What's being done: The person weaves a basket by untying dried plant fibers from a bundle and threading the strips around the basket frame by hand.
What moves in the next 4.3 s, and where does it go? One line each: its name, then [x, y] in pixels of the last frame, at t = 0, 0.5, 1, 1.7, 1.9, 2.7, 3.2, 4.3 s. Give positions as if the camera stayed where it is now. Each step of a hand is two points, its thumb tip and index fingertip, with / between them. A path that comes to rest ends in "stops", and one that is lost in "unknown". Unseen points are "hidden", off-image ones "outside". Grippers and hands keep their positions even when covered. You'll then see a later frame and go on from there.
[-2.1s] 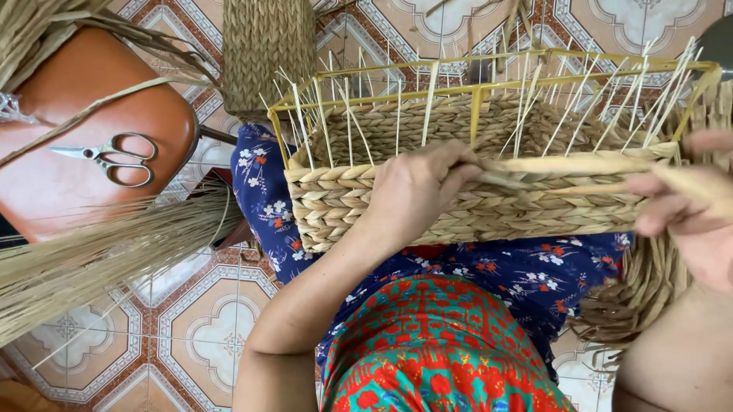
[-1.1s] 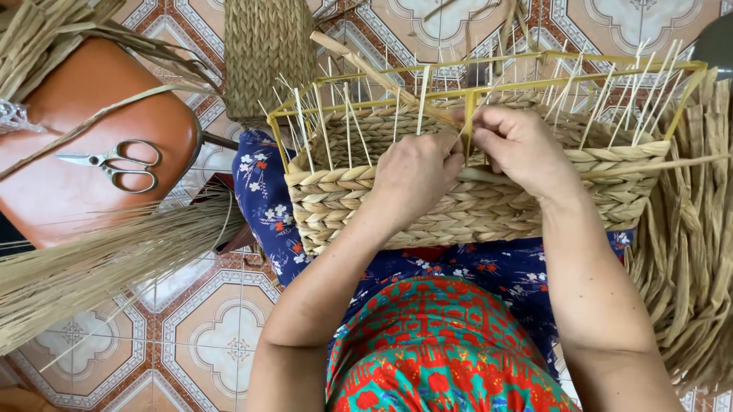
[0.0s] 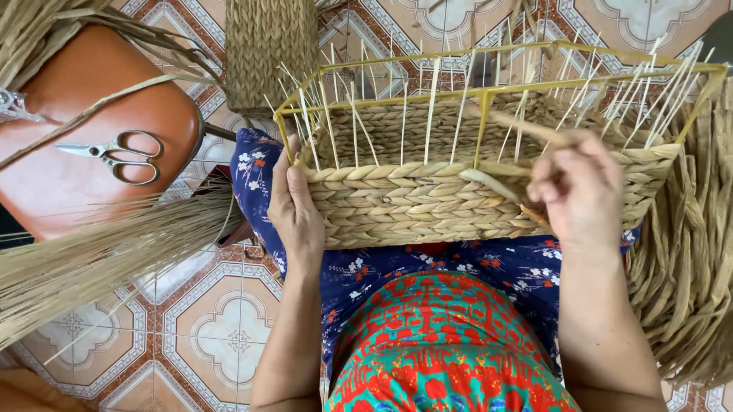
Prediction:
woven basket with yellow wire frame: [481, 154] [480, 140] [464, 132] [456, 126] [459, 123] [463, 125] stops
dried fiber strip: [529, 128] [613, 186] [584, 181] [575, 172] [585, 163] [549, 166] hidden [519, 148]
dried fiber strip with greenish base: [527, 208] [527, 208] [527, 208] [527, 208] [527, 208] [525, 181] hidden [492, 180]
left hand: [295, 164]/[291, 139] [288, 127]/[301, 112] [275, 116]/[294, 119] [267, 133]/[282, 127] [286, 121]/[272, 97] [469, 147]/[475, 131] [473, 135]/[473, 117] [480, 122]/[483, 122]
right hand: [568, 157]/[563, 146] [622, 193]/[628, 193] [611, 196]/[622, 185] [610, 197]/[631, 180] [588, 205]/[589, 198] [537, 132]/[513, 122] [508, 182]/[505, 147] [511, 202]/[526, 184]

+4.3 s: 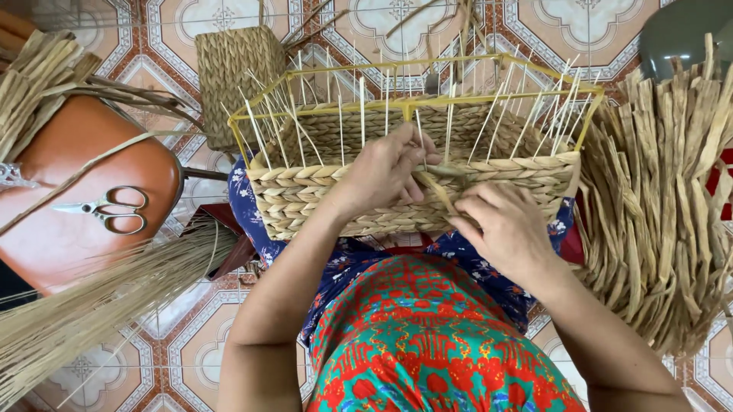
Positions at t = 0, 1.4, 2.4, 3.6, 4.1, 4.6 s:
dried fiber strip: [458, 173] [501, 183] [516, 188] stops
dried fiber strip with greenish base: [444, 200] [503, 239] [468, 246] stops
left hand: [422, 155]/[427, 153] [454, 162]/[463, 158] [365, 173]/[371, 164] [383, 179]/[389, 169] [332, 173]/[337, 162] [429, 177]/[428, 157]
right hand: [460, 218]/[470, 202] [510, 194]/[526, 187] [642, 170]/[647, 167] [635, 152]/[641, 148] unknown

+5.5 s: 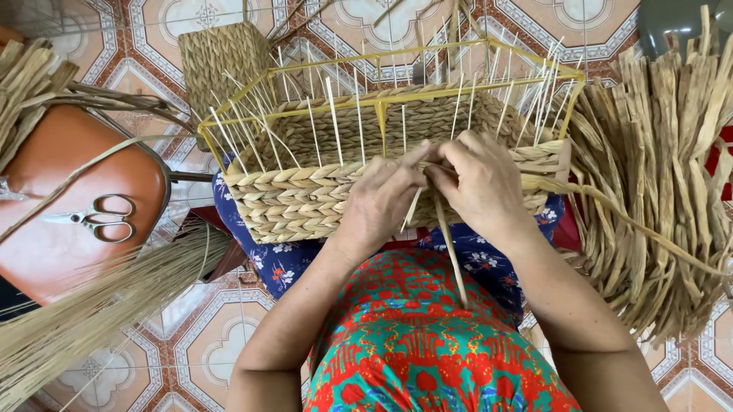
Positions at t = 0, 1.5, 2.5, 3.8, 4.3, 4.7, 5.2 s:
dried fiber strip: [529, 181] [484, 173] [520, 155] [519, 165] [503, 170] [509, 171] [516, 172]
dried fiber strip with greenish base: [450, 250] [480, 161] [499, 107] [490, 213] [516, 146] [499, 152] [515, 156]
long flat dried fiber strip: [613, 212] [555, 235] [535, 147] [515, 181] [508, 188] [496, 185] [519, 188]
left hand: [418, 186]/[415, 179] [447, 155]/[448, 152] [452, 165]/[445, 152] [436, 165]/[438, 145] [476, 165]/[470, 151] [483, 155]/[478, 146] [470, 150]/[463, 129]
right hand: [431, 170]/[438, 157] [507, 166]/[524, 158] [483, 191]/[478, 179] [522, 210]/[536, 195] [526, 160]/[522, 137] [507, 173]/[519, 161] [558, 163]/[572, 156]

